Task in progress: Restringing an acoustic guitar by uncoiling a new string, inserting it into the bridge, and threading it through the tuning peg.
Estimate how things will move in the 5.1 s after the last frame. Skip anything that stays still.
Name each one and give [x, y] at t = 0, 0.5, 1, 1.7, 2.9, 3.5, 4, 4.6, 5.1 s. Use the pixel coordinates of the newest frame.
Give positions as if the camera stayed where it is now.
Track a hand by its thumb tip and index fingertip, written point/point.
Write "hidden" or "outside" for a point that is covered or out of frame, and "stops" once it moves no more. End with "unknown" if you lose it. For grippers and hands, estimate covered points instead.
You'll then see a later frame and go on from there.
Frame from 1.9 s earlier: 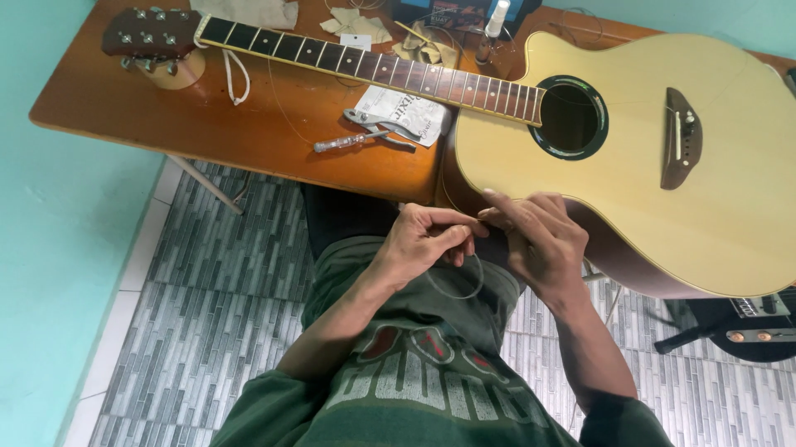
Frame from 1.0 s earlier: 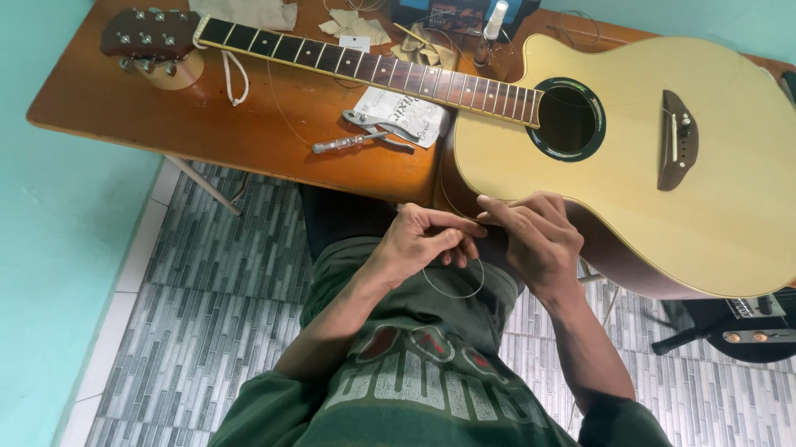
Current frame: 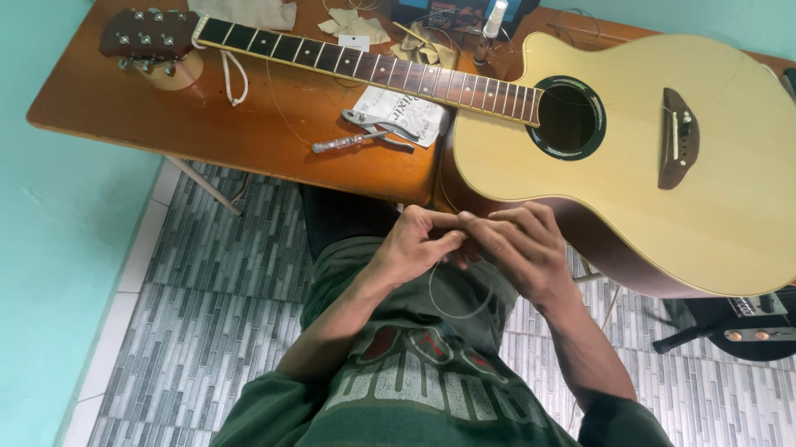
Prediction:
thin metal guitar string: [461, 287] [467, 284] [478, 242] [462, 208] [444, 247] [452, 227] [445, 242] [445, 251] [438, 218]
left hand: [464, 239]/[487, 237] [463, 242]/[484, 235] [459, 231]/[451, 164] [448, 219]/[450, 185] [456, 228]/[461, 207] [446, 218]/[450, 215] [447, 214]/[446, 219] [432, 204]/[441, 206] [411, 192]/[420, 184]
right hand: [477, 237]/[460, 222] [492, 219]/[469, 212] [513, 205]/[529, 175] [471, 233]/[488, 194] [478, 219]/[486, 203] [474, 217]/[456, 209] [454, 230]/[454, 221] [477, 222]/[478, 214] [469, 234]/[506, 205]

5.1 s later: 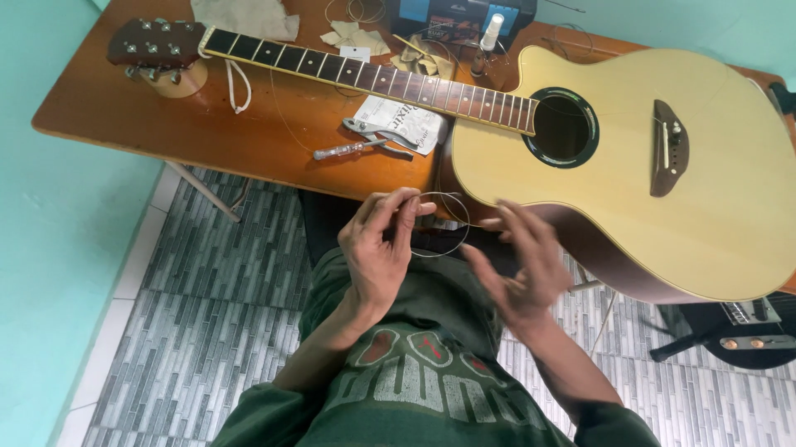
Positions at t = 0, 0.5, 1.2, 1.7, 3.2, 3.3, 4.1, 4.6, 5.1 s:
thin metal guitar string: [438, 225] [440, 229] [453, 260] [449, 253] [448, 272] [447, 277] [448, 294] [467, 237] [469, 244]
left hand: [412, 200]/[421, 192] [425, 205]/[432, 200] [451, 225]/[456, 225] [448, 223]/[455, 225] [458, 243]/[461, 257] [459, 246]/[461, 260] [456, 257]/[461, 271] [452, 225]/[472, 214] [459, 231]/[470, 229]
right hand: [468, 241]/[503, 213] [459, 242]/[455, 226] [465, 228]/[460, 212] [475, 233]/[470, 228] [466, 247]/[465, 247] [462, 250]/[463, 252] [474, 267]/[466, 268] [476, 239]/[499, 189] [498, 216]/[501, 201]

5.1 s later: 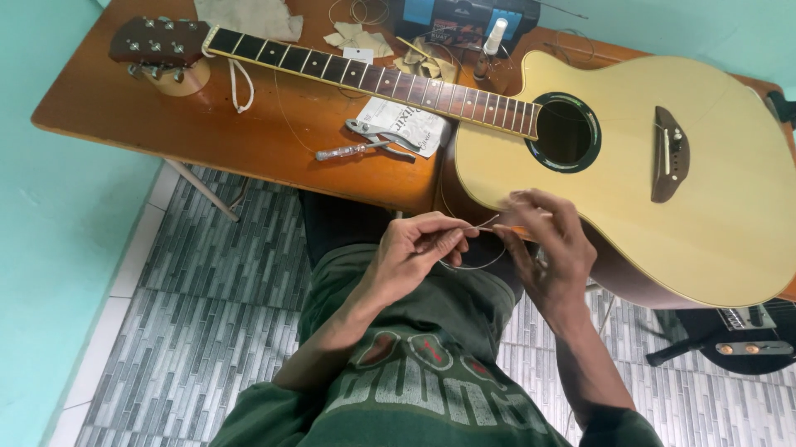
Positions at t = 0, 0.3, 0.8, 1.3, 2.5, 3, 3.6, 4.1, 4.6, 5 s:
thin metal guitar string: [473, 246] [462, 255] [508, 226] hidden hidden hidden hidden hidden hidden hidden
clear-handled screwdriver: [351, 150] [351, 150] [351, 150] [351, 150] [351, 150] [351, 150] [351, 150] [365, 143] [559, 143] [659, 145]
left hand: [462, 233]/[473, 231] [455, 223]/[467, 222] [496, 227]/[508, 202] [412, 143]/[417, 156] [426, 151]/[419, 176] [425, 25]/[415, 60] [352, 111]/[349, 109] [352, 156]/[361, 141] [548, 150]/[603, 139] [636, 134]/[645, 143]
right hand: [502, 219]/[505, 203] [473, 256]/[482, 221] [546, 236]/[547, 254] outside [712, 135]/[716, 131] [678, 156]/[680, 152] [678, 165]/[688, 160] [698, 167]/[688, 153] [707, 161]/[684, 153] [705, 163]/[683, 155]

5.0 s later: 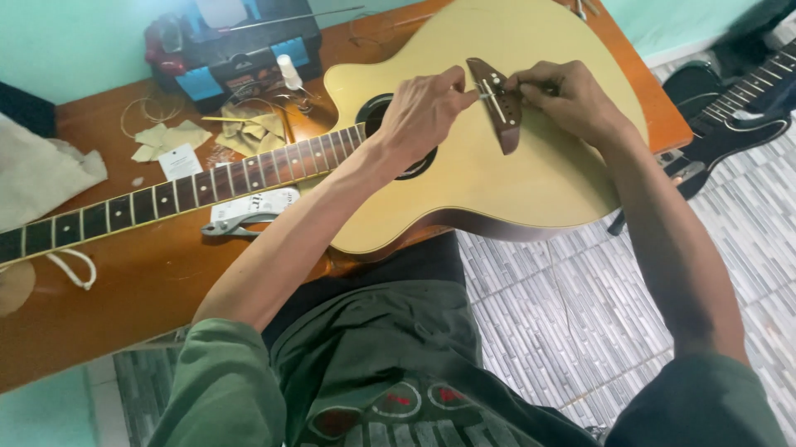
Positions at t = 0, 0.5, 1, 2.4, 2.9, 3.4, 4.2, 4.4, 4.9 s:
clear-handled screwdriver: [483, 94] [486, 92] [491, 101] [301, 265] [231, 242] [223, 239] [222, 245] [219, 246] [222, 240]
left hand: [458, 96]/[471, 97] [468, 101]/[457, 114] [461, 122]/[475, 114] [300, 309]/[316, 255] [231, 259]/[223, 232] [221, 254]/[218, 231] [219, 256]/[216, 236] [216, 254]/[215, 237] [215, 251]/[210, 233]
right hand: [527, 90]/[507, 91] [525, 90]/[507, 92] [517, 92]/[503, 91] [525, 77]/[532, 77] [502, 90]/[523, 91] [511, 89]/[529, 103] [480, 37]/[471, 45] [351, 6]/outside [261, 26]/[265, 13]

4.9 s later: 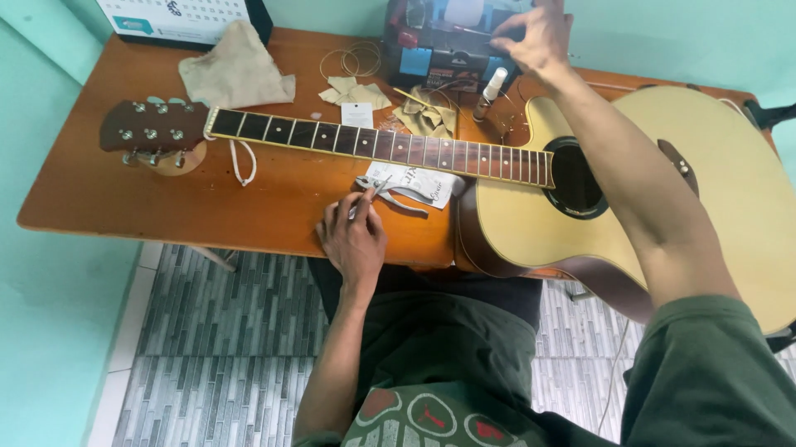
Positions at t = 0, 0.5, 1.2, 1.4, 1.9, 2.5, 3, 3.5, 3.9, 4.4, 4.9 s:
thin metal guitar string: hidden hidden [620, 184] [643, 178] [673, 161] [454, 156] [544, 195] [589, 206] [489, 325] [541, 238] [583, 168]
left hand: [368, 208]/[373, 192] [377, 212]/[366, 192] [518, 206]/[549, 201] [575, 194]/[621, 177] [611, 171]/[603, 162] [165, 47]/[164, 46] [116, 137]/[159, 98] [162, 245]/[182, 226] [320, 297]/[338, 303] unknown
right hand: [485, 42]/[494, 33] [562, 70]/[561, 67] [683, 186]/[684, 178] [709, 187]/[701, 178] [752, 162]/[756, 167] [679, 185]/[677, 184] [683, 180]/[682, 184] [639, 236]/[624, 240] [575, 260]/[566, 242] [688, 177]/[686, 185] outside

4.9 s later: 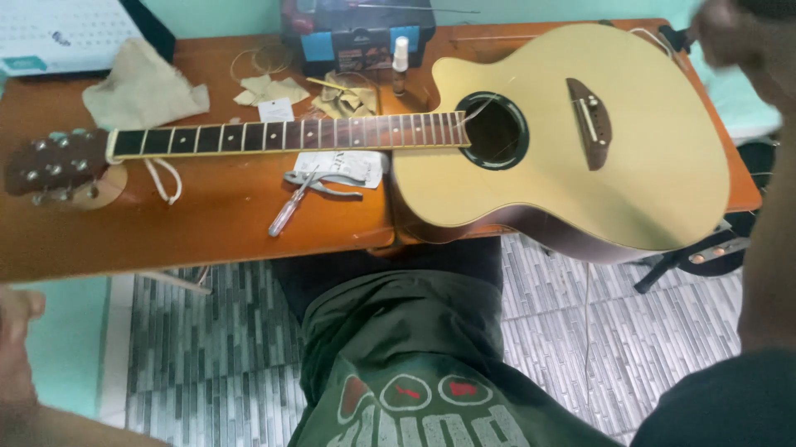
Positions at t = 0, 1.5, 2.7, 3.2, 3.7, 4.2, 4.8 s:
thin metal guitar string: [483, 109] [301, 360] hidden hidden [238, 232] [234, 329] [343, 311]
left hand: [4, 336]/[26, 337] outside [146, 283]/[144, 282] [111, 246]/[121, 250] [92, 226]/[119, 228] [104, 277]/[133, 259] [320, 325]/[309, 319]
right hand: [704, 21]/[697, 37] [332, 283]/[273, 244] outside [315, 60]/[307, 37] [311, 272]/[263, 219] [379, 240]/[319, 236] [413, 225]/[365, 234]

